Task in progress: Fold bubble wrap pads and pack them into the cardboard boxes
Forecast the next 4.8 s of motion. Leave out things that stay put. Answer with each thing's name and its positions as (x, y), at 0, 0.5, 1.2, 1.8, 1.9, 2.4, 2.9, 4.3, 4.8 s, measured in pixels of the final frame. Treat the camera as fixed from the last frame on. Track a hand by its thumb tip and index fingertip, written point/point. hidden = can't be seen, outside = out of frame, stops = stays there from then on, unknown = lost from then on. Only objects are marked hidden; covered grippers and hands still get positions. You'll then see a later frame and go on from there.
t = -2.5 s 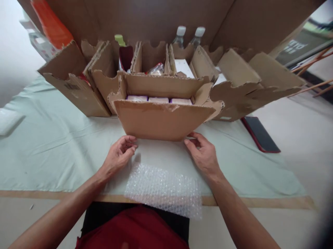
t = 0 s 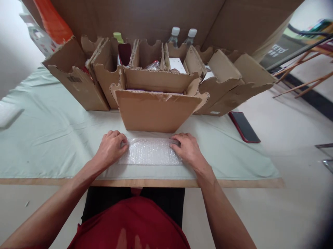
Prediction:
bubble wrap pad: (150, 150) (151, 152) (149, 153) (150, 152) (151, 152) (150, 149) (151, 150) (159, 86) (162, 94)
left hand: (124, 144)/(125, 144) (125, 145)/(127, 145) (114, 161)/(124, 157) (127, 161)/(131, 146) (125, 157)/(128, 144) (124, 145)/(124, 143) (127, 151)/(132, 147) (133, 82)/(128, 88) unknown
right hand: (172, 144)/(169, 140) (178, 149)/(173, 147) (186, 164)/(179, 160) (173, 158)/(171, 147) (178, 156)/(177, 147) (175, 146)/(175, 146) (171, 154)/(166, 150) (191, 88)/(190, 94) (191, 88)/(189, 94)

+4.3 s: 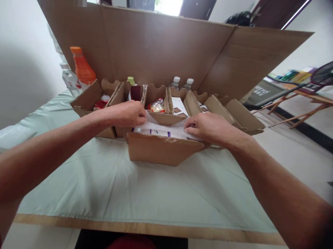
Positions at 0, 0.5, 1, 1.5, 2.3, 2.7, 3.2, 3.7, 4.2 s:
cardboard box of white and purple cartons: (162, 142) (162, 142) (162, 142) (163, 140) (173, 161) (183, 146) (56, 170) (39, 135) (70, 115)
right hand: (190, 129)/(189, 134) (190, 130)/(189, 133) (199, 128)/(191, 130) (178, 152)/(179, 148) (192, 174)/(196, 164) unknown

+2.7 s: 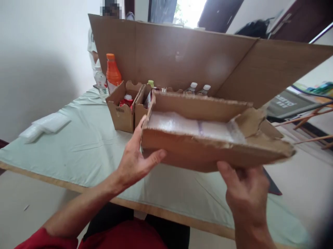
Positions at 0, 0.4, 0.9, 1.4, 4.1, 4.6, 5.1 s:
cardboard box of white and purple cartons: (203, 138) (94, 150) (78, 122) (104, 111) stops
bubble wrap pad: hidden hidden hidden hidden hidden (257, 149) (220, 173)
left hand: (164, 144)/(147, 120) (83, 167)/(60, 159) (86, 147)/(54, 135) (115, 141)/(116, 136) (184, 162)/(183, 152) (188, 157)/(185, 142) (198, 175)/(191, 159)

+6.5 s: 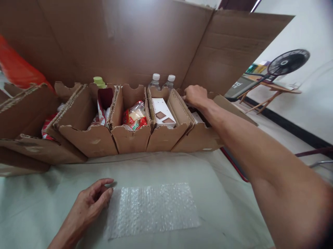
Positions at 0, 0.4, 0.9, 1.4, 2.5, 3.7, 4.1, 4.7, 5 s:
bubble wrap pad: hidden (194, 148) (148, 210) (143, 209) (140, 212) hidden hidden hidden hidden
bubble wrap pad: hidden hidden hidden hidden hidden (137, 203) (133, 215) (133, 193) hidden
bubble wrap pad: hidden hidden hidden hidden hidden hidden hidden (104, 107) (99, 201)
left hand: (111, 187)/(113, 182) (104, 192)/(100, 172) (134, 222)/(142, 214) (130, 219)/(136, 216) (130, 212)/(133, 200) (119, 222)/(120, 207) (115, 225)/(119, 218) (127, 223)/(132, 210) (97, 231)/(73, 200)

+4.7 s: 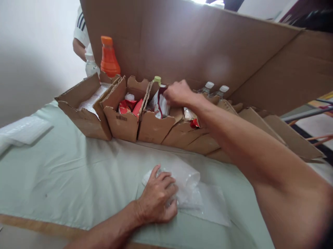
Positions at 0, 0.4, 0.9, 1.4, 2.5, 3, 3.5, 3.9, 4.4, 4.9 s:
bubble wrap pad: (94, 100) (94, 100) (94, 100) (94, 100) (94, 100) (123, 136) (144, 163) (157, 180) (182, 176) (56, 167)
bubble wrap pad: (163, 104) (173, 174) (175, 178) (168, 173) hidden hidden hidden hidden hidden hidden
bubble wrap pad: (130, 97) (130, 97) (130, 97) (127, 91) (155, 181) (155, 181) (154, 181) (171, 192) hidden hidden
left hand: (175, 200)/(179, 192) (170, 194)/(163, 167) (180, 191)/(176, 170) (182, 192)/(177, 169) (67, 80)/(85, 85) unknown
right hand: (170, 99)/(168, 98) (192, 161)/(193, 163) (155, 95)/(153, 98) (126, 88)/(127, 87) (155, 177)/(150, 167) (155, 178)/(152, 167) (153, 184)/(152, 170) (233, 209)/(230, 192) (184, 196)/(188, 170) (62, 190)/(51, 158)

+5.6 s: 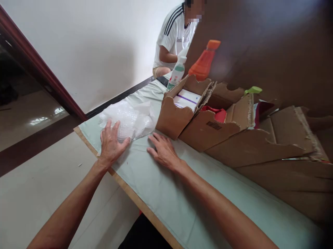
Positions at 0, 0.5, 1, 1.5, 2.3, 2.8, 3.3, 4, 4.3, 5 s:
bubble wrap pad: (124, 119) (119, 122) (125, 110) (158, 189) hidden hidden hidden hidden hidden hidden
left hand: (128, 138)/(120, 121) (121, 130)/(121, 122) (127, 122)/(131, 110) (159, 174)/(173, 176) unknown
right hand: (149, 147)/(146, 137) (155, 156)/(153, 147) (159, 165)/(157, 154) (192, 174)/(183, 167) (186, 180)/(180, 175) (181, 188)/(178, 186) unknown

